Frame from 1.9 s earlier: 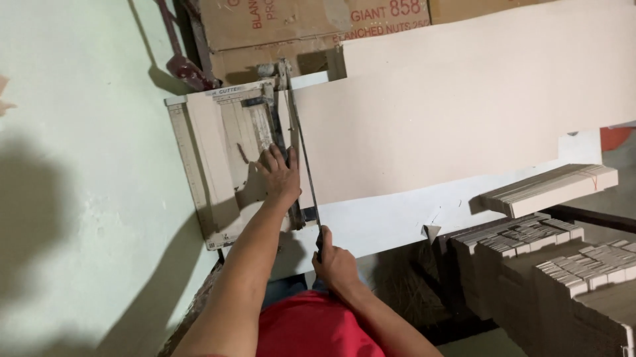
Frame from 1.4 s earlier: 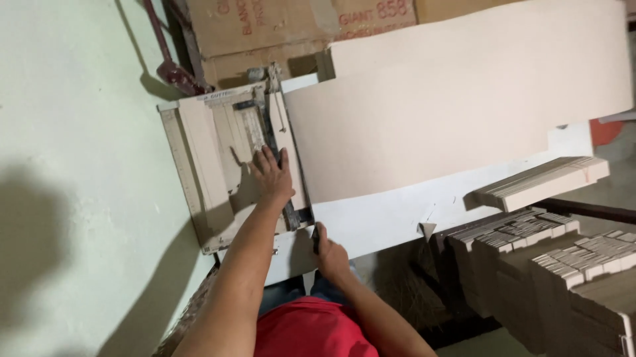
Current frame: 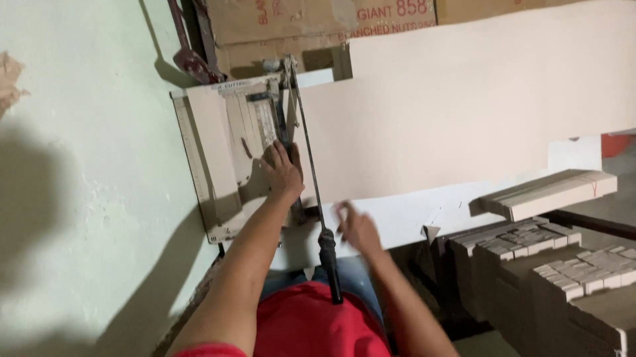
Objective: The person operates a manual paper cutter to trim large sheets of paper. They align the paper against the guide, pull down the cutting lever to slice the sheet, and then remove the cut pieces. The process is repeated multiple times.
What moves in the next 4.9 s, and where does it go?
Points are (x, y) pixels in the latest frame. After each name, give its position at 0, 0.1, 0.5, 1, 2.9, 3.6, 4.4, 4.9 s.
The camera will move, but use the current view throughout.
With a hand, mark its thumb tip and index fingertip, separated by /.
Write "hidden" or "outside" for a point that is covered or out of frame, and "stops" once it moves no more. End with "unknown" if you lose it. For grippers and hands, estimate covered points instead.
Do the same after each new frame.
large beige paper sheet: (422, 134) (422, 132) (427, 137) (427, 137) (427, 137) (408, 145) (408, 135) (415, 136)
cut paper strip: hidden hidden hidden hidden (296, 158) (215, 136) stops
left hand: (301, 184)/(286, 153) (300, 184)/(288, 151) (301, 185)/(293, 145) (300, 172)/(309, 168) (312, 195)/(309, 198) (229, 161)/(201, 136) (294, 184)/(293, 140) (305, 179)/(304, 150)
right hand: (334, 210)/(337, 208) (312, 249)/(327, 219) (318, 243)/(325, 220) (339, 227)/(335, 220) (358, 213)/(349, 215) (375, 205)/(377, 208) (305, 260)/(331, 218) (316, 254)/(338, 221)

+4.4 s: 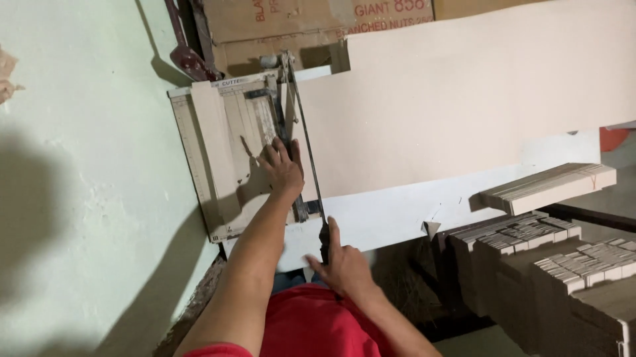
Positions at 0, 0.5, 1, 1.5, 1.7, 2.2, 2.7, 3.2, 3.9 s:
large beige paper sheet: (409, 131) (416, 132) (421, 135) (404, 133) (406, 132) (409, 130) (409, 130) (397, 141) (399, 126)
cut paper strip: hidden (300, 137) (227, 143) (214, 140) (214, 140) (214, 140) hidden hidden hidden
cut paper strip: hidden hidden hidden hidden hidden (299, 140) (273, 148) (217, 134) (218, 143)
left hand: (295, 182)/(293, 138) (305, 177)/(304, 148) (252, 198)/(254, 203) (290, 184)/(295, 156) (306, 186)/(294, 149) (304, 186)/(295, 145) (302, 193)/(297, 193) (235, 159)/(204, 135) (307, 188)/(297, 144)
right hand: (306, 258)/(332, 215) (317, 252)/(339, 218) (393, 184)/(391, 192) (371, 189)/(370, 190) (356, 208)/(356, 206) (326, 243)/(334, 218) (370, 196)/(376, 199) (378, 195)/(380, 203) (334, 220)/(342, 200)

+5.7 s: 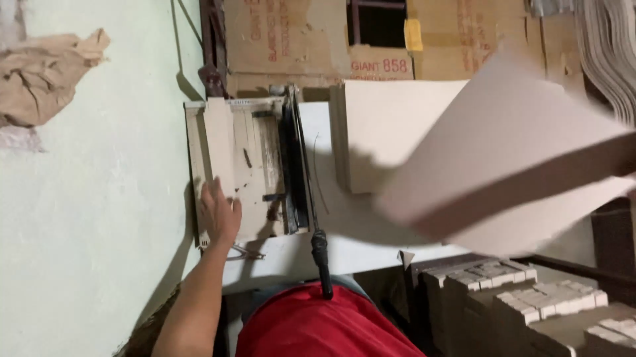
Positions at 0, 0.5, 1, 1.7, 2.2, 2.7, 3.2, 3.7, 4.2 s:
large beige paper sheet: hidden (434, 150) (390, 168) (370, 156) (368, 158) (367, 150) (379, 153) (379, 153) (374, 167)
cut paper strip: hidden hidden hidden hidden hidden hidden (296, 154) (288, 174) (224, 145)
left hand: (239, 197)/(218, 177) (248, 257)/(232, 235) (274, 226)/(271, 209) (300, 189)/(295, 165) (292, 184)/(285, 160) (296, 194)/(291, 159) (294, 197)/(292, 159) (299, 217)/(296, 215) (248, 189)/(252, 183)

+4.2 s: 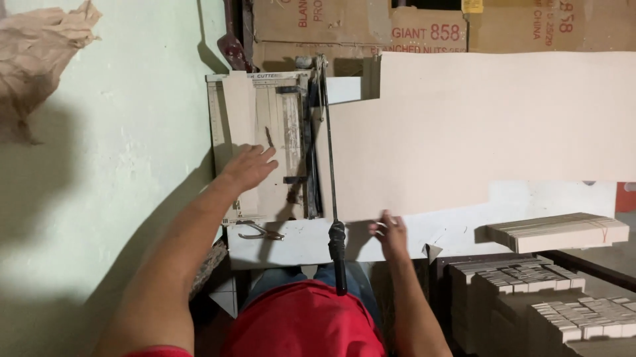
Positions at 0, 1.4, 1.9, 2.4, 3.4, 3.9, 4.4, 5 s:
large beige paper sheet: (402, 157) (403, 140) (403, 140) (403, 140) (403, 140) (407, 142) (391, 157) (385, 148)
cut paper strip: hidden (318, 142) (313, 162) (246, 131) (236, 129) stops
left hand: (265, 173)/(269, 167) (316, 185)/(314, 145) (324, 205)/(319, 209) (260, 191)/(260, 194) (253, 176)/(232, 146) (248, 177)/(228, 146) (298, 188)/(291, 155) (308, 187)/(307, 153)
right hand: (384, 208)/(385, 216) (331, 243)/(339, 217) (342, 201)/(341, 189) (316, 215)/(325, 193) (317, 162)/(313, 145) (388, 196)/(397, 202) (369, 208)/(369, 210) (350, 215)/(350, 217)

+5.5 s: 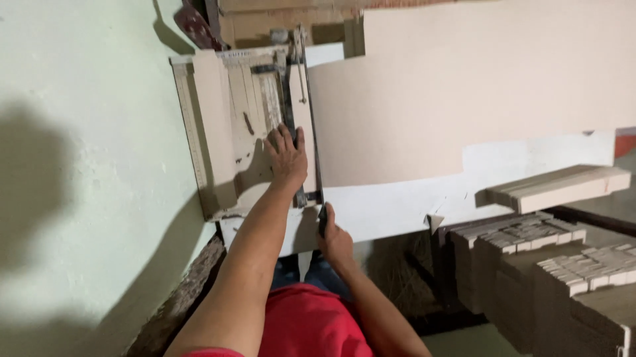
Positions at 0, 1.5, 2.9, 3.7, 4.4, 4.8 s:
large beige paper sheet: (388, 119) (377, 117) (385, 121) (366, 118) (371, 116) (371, 116)
cut paper strip: hidden hidden (301, 137) (213, 116) stops
left hand: (301, 173)/(297, 130) (275, 148)/(260, 111) (316, 164)/(315, 171) (290, 166)/(290, 133) (301, 173)/(296, 129) (302, 173)/(296, 128)
right hand: (320, 234)/(330, 205) (356, 174)/(354, 181) (336, 220)/(338, 204) (355, 177)/(354, 180) (320, 236)/(330, 205) (320, 234)/(330, 203)

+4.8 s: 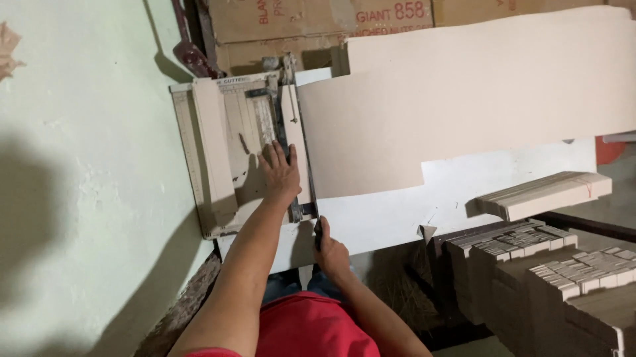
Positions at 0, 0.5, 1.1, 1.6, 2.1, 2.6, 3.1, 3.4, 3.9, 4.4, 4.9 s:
large beige paper sheet: (362, 134) (362, 134) (349, 143) (349, 139) (356, 139) (356, 139) (341, 146) (340, 137) (345, 139) (345, 139) (349, 154)
cut paper strip: (295, 139) (249, 148) (214, 135) (212, 138) (212, 138) (212, 138) hidden hidden hidden hidden hidden
cut paper strip: hidden hidden hidden hidden (298, 142) (248, 149) (212, 141) (212, 141) (212, 141) (212, 141) hidden
cut paper strip: hidden hidden hidden hidden hidden hidden hidden hidden (293, 135) (296, 161) (217, 142)
left hand: (297, 189)/(291, 147) (280, 204)/(282, 202) (232, 172)/(215, 139) (301, 190)/(292, 149) (301, 189)/(293, 149) (278, 206)/(278, 207) (267, 197)/(273, 175) (307, 195)/(294, 151) (299, 192)/(295, 151) (313, 188)/(312, 196) (246, 181)/(224, 153)
right hand: (316, 248)/(325, 218) (357, 199)/(360, 203) (347, 201)/(345, 204) (335, 207)/(337, 210) (321, 247)/(330, 218) (358, 198)/(366, 201) (350, 196)/(349, 200) (345, 192)/(340, 204) (316, 250)/(324, 220) (335, 224)/(333, 221) (370, 201)/(371, 208)

